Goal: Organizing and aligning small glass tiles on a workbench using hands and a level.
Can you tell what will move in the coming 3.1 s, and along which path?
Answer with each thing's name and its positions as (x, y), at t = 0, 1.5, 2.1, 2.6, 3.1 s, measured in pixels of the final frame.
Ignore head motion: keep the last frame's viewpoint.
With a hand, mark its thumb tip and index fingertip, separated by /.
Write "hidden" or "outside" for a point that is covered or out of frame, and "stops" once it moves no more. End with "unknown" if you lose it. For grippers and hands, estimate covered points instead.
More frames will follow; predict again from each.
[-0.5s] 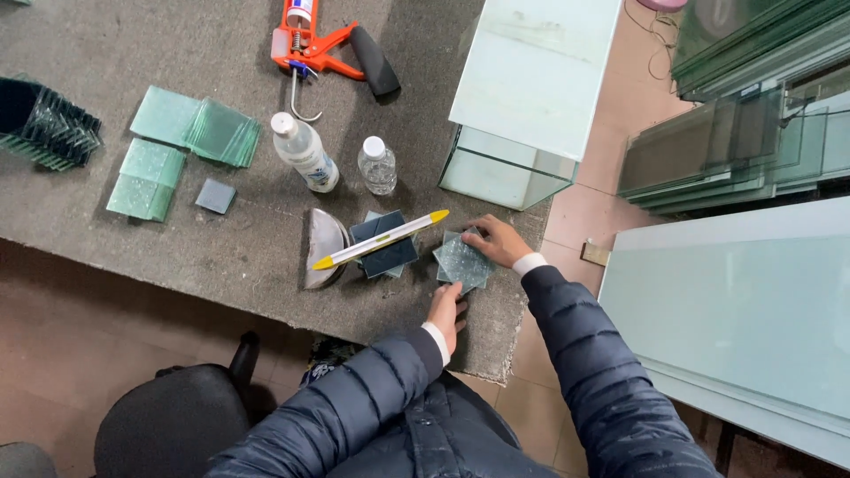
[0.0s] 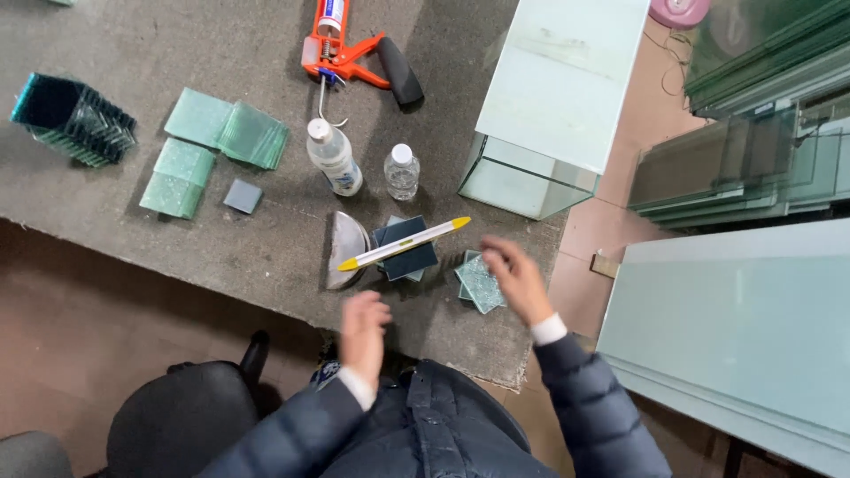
stack of textured pale green glass tiles: (482, 281) (503, 278) stops
small glass tile stack with dark top tile: (405, 248) (410, 254) (426, 259) (436, 262) (404, 254)
white level tool with yellow tips: (405, 244) (408, 249) (425, 254) (436, 257) (422, 251)
left hand: (370, 307)/(376, 297) (403, 218)/(394, 217) (419, 225)/(409, 225) (434, 223)/(422, 223) (341, 217)/(320, 186)
right hand: (485, 255)/(482, 237) (474, 290)/(501, 249) (431, 299)/(454, 273) (431, 305)/(459, 278) (404, 222)/(419, 191)

